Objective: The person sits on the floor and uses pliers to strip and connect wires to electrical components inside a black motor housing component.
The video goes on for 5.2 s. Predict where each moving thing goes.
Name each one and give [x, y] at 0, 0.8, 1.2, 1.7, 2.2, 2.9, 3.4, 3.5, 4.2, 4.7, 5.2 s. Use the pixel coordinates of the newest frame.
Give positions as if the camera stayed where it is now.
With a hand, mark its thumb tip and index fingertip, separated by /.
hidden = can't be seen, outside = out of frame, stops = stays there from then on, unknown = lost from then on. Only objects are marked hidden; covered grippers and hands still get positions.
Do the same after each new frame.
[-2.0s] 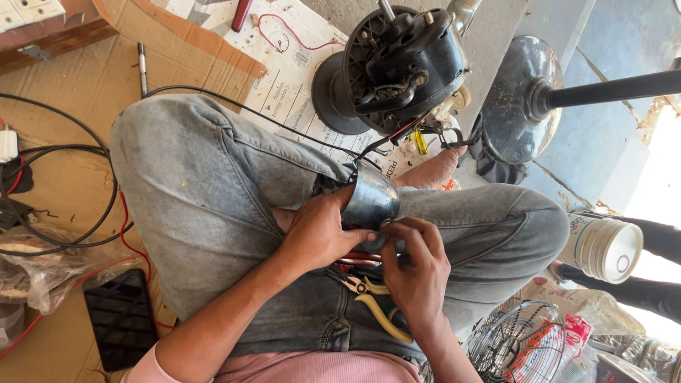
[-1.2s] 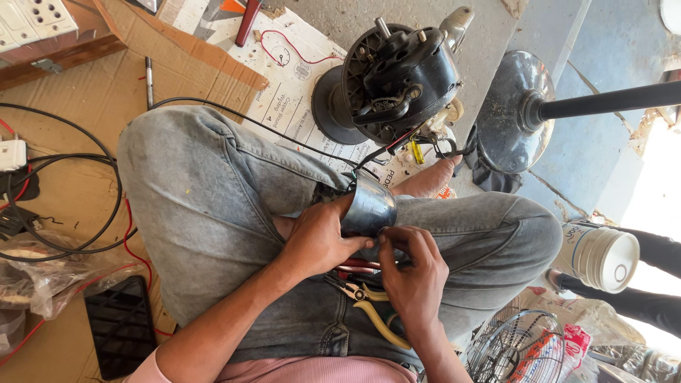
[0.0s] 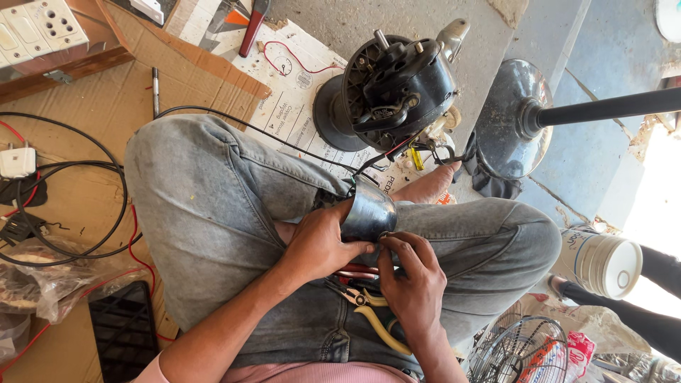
left hand: [374, 249]/[367, 213] [371, 246]/[365, 209] [372, 247]/[365, 211] [376, 264]/[373, 220] [369, 240]/[379, 223] [348, 225]/[329, 177] [376, 227]/[368, 190] [374, 226]/[371, 188] [359, 229]/[357, 187] [367, 229]/[348, 185] [349, 216]/[339, 184]
right hand: [385, 248]/[385, 237] [385, 244]/[387, 231] [387, 244]/[390, 235] [392, 242]/[395, 234] [396, 243]/[399, 233] [400, 243]/[403, 237] [399, 239]/[401, 230] [399, 237]/[402, 229] [395, 238]/[400, 230] [397, 237]/[400, 230] [396, 237]/[402, 224]

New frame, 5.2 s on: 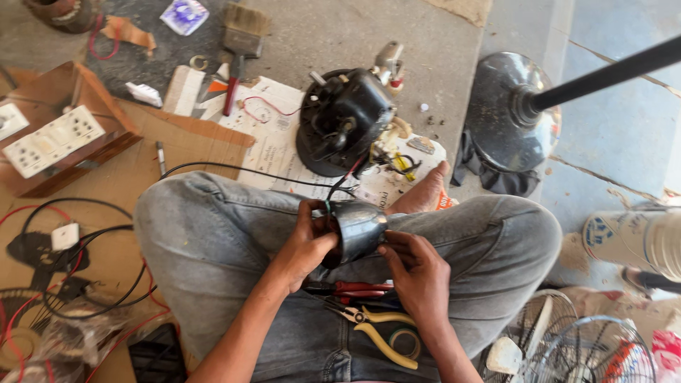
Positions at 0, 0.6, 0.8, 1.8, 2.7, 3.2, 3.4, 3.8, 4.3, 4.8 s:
black cup-shaped motor cover: [358, 231] [354, 222] [345, 187] stops
grey and blue rotary switch: hidden [328, 256] [342, 271] [363, 276] [362, 268] [364, 265] [358, 271] [353, 268] [355, 259] [349, 260]
left hand: [336, 236]/[327, 207] [312, 257]/[316, 221] [328, 281]/[328, 237] [338, 272]/[328, 247] [337, 258]/[329, 242] [344, 278]/[335, 246] [344, 282]/[338, 245] [342, 279]/[333, 240] [345, 276]/[335, 237] [342, 268]/[333, 236]
right hand: [384, 249]/[389, 235] [375, 260]/[377, 246] [335, 300]/[353, 256] [370, 293]/[366, 265] [368, 279]/[369, 256] [365, 280]/[378, 253] [364, 286]/[378, 261] [367, 281]/[376, 262] [359, 278]/[367, 252] [352, 275]/[361, 259]

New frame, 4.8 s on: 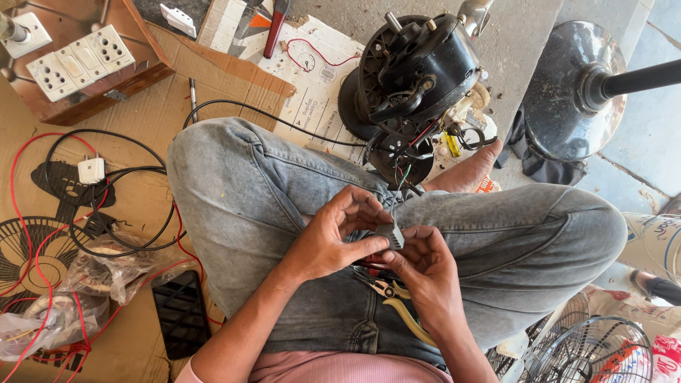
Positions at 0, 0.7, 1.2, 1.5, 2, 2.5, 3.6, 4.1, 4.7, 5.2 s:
grey and blue rotary switch: [390, 236] [362, 219] [355, 216] [358, 207] [381, 205] [384, 199] [402, 202] [401, 185] [406, 185] [404, 197]
left hand: [385, 244]/[378, 209] [353, 221]/[354, 198] [340, 215]/[343, 191] [344, 208]/[344, 184] [367, 202]/[366, 194] [370, 203]/[372, 190] [389, 210]/[390, 196] [385, 200]/[381, 191] [387, 204]/[383, 189] [336, 211]/[327, 189]
right hand: [390, 251]/[401, 236] [393, 252]/[391, 240] [409, 222]/[397, 193] [399, 232]/[380, 200] [392, 224]/[392, 190] [396, 213]/[393, 183] [407, 211]/[404, 184] [407, 194]/[413, 171] [413, 193]/[420, 168] [404, 207]/[405, 176]

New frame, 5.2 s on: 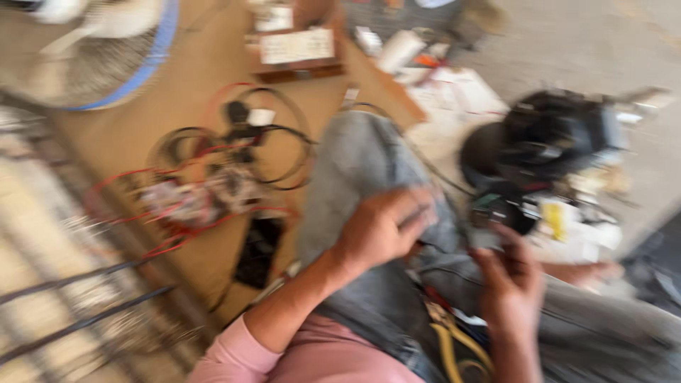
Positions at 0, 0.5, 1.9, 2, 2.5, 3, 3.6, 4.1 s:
grey and blue rotary switch: [484, 240] [484, 233] [483, 239] [481, 239] [473, 239] [475, 241] [473, 245] [468, 236]
small black rotary switch: hidden [236, 149] [436, 224] [441, 227] [443, 252] [451, 233] [463, 245] [458, 223]
left hand: [422, 216]/[424, 193] [258, 147]/[240, 133] [442, 233]/[443, 219] [445, 239]/[449, 225] [447, 260]/[444, 262] [455, 248]/[449, 238] [479, 270]/[472, 247] [465, 243]/[459, 215]
right hand: [481, 249]/[494, 223] [482, 243]/[497, 222] [481, 252]/[494, 228] [480, 254]/[493, 228] [473, 255]/[485, 231] [472, 263]/[488, 232] [469, 269]/[484, 232] [465, 261]/[481, 228]

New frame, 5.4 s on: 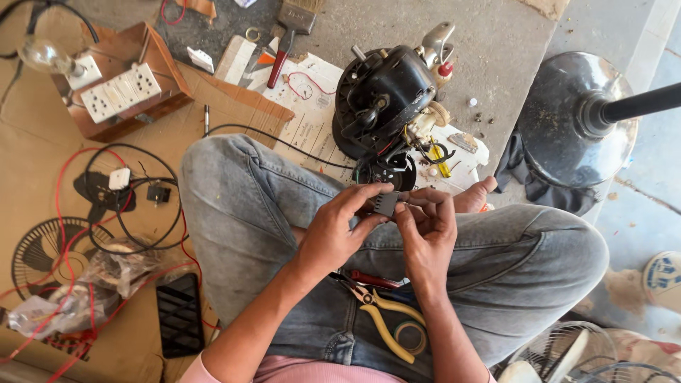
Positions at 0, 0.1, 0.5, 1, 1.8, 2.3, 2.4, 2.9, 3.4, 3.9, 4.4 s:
black cup-shaped motor cover: [387, 173] [387, 173] [387, 173] [387, 173] [387, 173] [387, 173] [387, 173] [383, 176] [378, 184] [383, 190] [388, 195]
grey and blue rotary switch: [385, 203] [382, 199] [377, 202] [378, 202] [378, 201] [364, 185] [353, 180] [338, 183] [328, 189] [381, 200] [352, 178]
left hand: [385, 220]/[389, 183] [383, 216]/[386, 179] [375, 219]/[381, 184] [372, 215]/[372, 186] [377, 220]/[379, 180] [368, 209]/[363, 166] [357, 202]/[348, 158] [341, 202]/[336, 163] [336, 210]/[316, 168] [383, 211]/[379, 185] [347, 186]/[351, 167]
right hand: [402, 208]/[410, 200] [398, 209]/[403, 200] [391, 210]/[397, 200] [390, 217]/[399, 211] [394, 217]/[402, 212] [416, 202]/[433, 171] [417, 193]/[421, 170] [404, 181]/[399, 166] [399, 211]/[422, 182] [380, 229]/[425, 202] [390, 232]/[431, 205]

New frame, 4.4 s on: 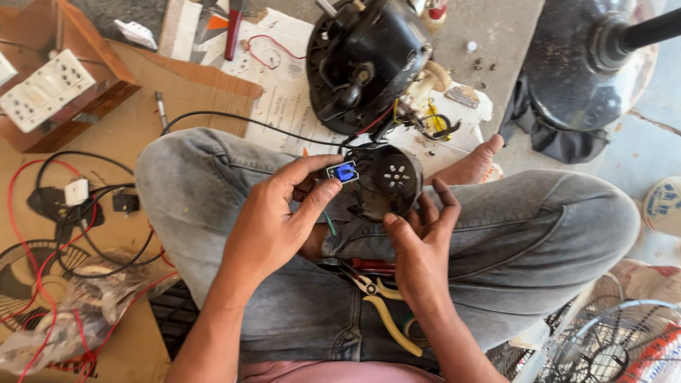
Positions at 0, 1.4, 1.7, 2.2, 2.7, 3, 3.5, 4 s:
black cup-shaped motor cover: [387, 183] [387, 206] [396, 208] [397, 210] [402, 210] [398, 211] [406, 215] [404, 215]
grey and blue rotary switch: [343, 172] [335, 195] [358, 212] hidden hidden hidden hidden hidden
left hand: [338, 185]/[340, 158] [329, 207]/[328, 187] [353, 222]/[352, 203] [368, 224]/[369, 202] [382, 226]/[381, 204] [350, 210]/[350, 197] [377, 224]/[365, 199] [384, 230]/[375, 210]
right hand: [392, 220]/[435, 182] [351, 253]/[435, 213] [352, 256]/[433, 228] [354, 255]/[433, 234] [356, 254]/[430, 232] [359, 252]/[431, 237] stops

